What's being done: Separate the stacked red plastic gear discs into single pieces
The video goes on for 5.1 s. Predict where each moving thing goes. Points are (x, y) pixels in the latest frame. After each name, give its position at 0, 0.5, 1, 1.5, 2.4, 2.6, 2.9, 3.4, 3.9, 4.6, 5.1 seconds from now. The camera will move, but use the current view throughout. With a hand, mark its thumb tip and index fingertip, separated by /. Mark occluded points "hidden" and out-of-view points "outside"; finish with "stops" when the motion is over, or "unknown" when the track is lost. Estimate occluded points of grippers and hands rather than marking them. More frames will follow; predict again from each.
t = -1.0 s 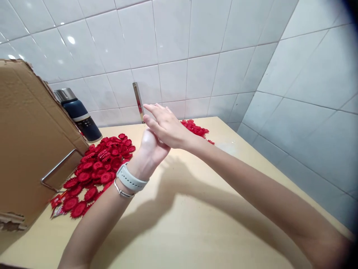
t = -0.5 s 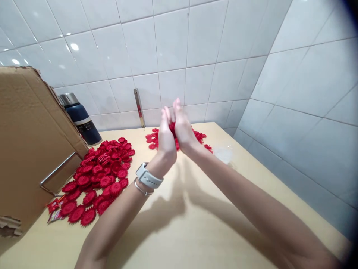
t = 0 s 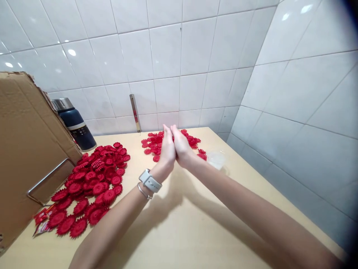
thick stack of red gear discs: (171, 146) (176, 158) (181, 171) (175, 168) (167, 164) (169, 166) (173, 174) (175, 192) stops

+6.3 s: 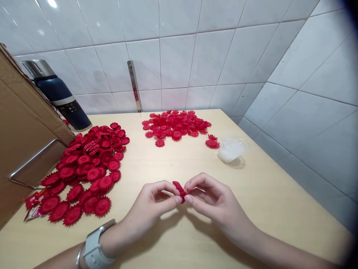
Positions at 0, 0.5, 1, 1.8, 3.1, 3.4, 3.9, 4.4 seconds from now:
thick stack of red gear discs: (180, 191) (179, 191) (183, 186) (197, 159) (182, 191) (182, 193) (182, 196) (182, 196)
thin stack of red gear discs: hidden hidden (174, 187) (156, 165) (154, 174) stops
left hand: (184, 200)/(184, 202) (185, 199)/(184, 202) (171, 193)/(172, 196) (156, 166)/(155, 172) (183, 193)/(182, 197) (186, 195)/(185, 199) (187, 201)/(188, 204) (186, 202)/(187, 204)
right hand: (185, 196)/(189, 194) (185, 196)/(186, 196) (191, 189)/(190, 183) (204, 163)/(204, 154) (186, 195)/(186, 183) (186, 195)/(187, 185) stops

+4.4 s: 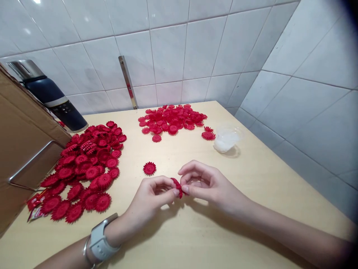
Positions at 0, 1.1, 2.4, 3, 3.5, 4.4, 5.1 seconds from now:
right hand: (182, 188)/(181, 178) (182, 187)/(184, 179) (184, 191)/(183, 182) (185, 195)/(184, 181) (183, 186)/(182, 188) (181, 186)/(187, 180) (185, 193)/(188, 174)

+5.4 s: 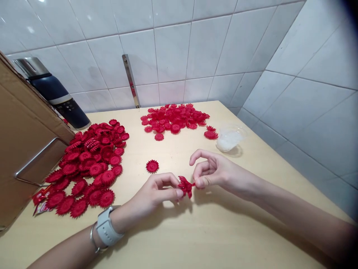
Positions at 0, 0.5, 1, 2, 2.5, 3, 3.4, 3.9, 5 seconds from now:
thick stack of red gear discs: (185, 187) (185, 186) (180, 183) (182, 180) (172, 160) (171, 169) (177, 178) (177, 175) (170, 177)
single red gear disc: hidden hidden hidden hidden (178, 153) (188, 137) (182, 163) (180, 127) (171, 137)
left hand: (185, 195)/(180, 195) (183, 194)/(181, 194) (184, 190)/(182, 194) (181, 188)/(178, 190) (171, 169)/(170, 173) (174, 173)/(172, 178) (179, 182)/(180, 186) (180, 183)/(177, 185) (173, 183)/(170, 188)
right hand: (194, 187)/(193, 166) (195, 183)/(194, 166) (186, 186)/(185, 189) (194, 173)/(195, 180) (182, 149)/(183, 154) (188, 133)/(189, 131) (191, 161)/(194, 167) (193, 130)/(190, 120) (183, 167)/(183, 175)

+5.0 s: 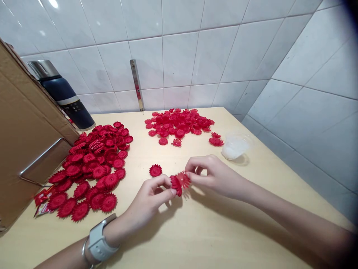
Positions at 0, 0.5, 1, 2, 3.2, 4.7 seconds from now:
single red gear disc: (184, 181) (184, 151) stops
single red gear disc: hidden hidden hidden hidden (193, 148) (176, 150)
left hand: (179, 191)/(176, 196) (179, 188)/(176, 194) (180, 190)/(181, 195) (180, 190)/(177, 195) (175, 182)/(174, 193) (178, 186)/(176, 196)
right hand: (189, 175)/(189, 183) (188, 154)/(189, 150) (180, 185)/(182, 191) (182, 187)/(187, 187) (198, 145)/(200, 151) (181, 186)/(183, 187)

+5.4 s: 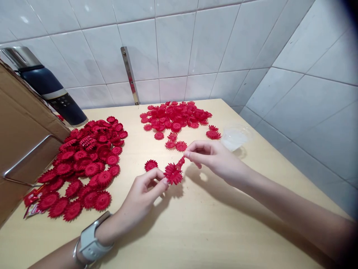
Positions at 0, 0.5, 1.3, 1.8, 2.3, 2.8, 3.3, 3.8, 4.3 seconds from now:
thick stack of red gear discs: (173, 174) (171, 183) (170, 179) (172, 180) (172, 179) (173, 178) (171, 182) (173, 181) (173, 186)
single red gear disc: (180, 163) (187, 145) (175, 162) stops
single red gear disc: hidden hidden hidden hidden hidden (180, 167) (180, 137) (179, 133) (179, 133)
left hand: (169, 180)/(168, 190) (172, 184)/(170, 195) (173, 183)/(172, 193) (174, 183)/(173, 192) (173, 183)/(172, 192) (171, 183)/(167, 192) (173, 183)/(172, 193) (174, 185)/(174, 195) (177, 190)/(177, 199)
right hand: (182, 154)/(187, 161) (194, 139)/(198, 147) (178, 179)/(176, 184) (177, 177)/(177, 181) (179, 180)/(181, 183) (186, 160)/(190, 166) (187, 151)/(181, 148) (173, 186)/(178, 187) (175, 186)/(179, 191)

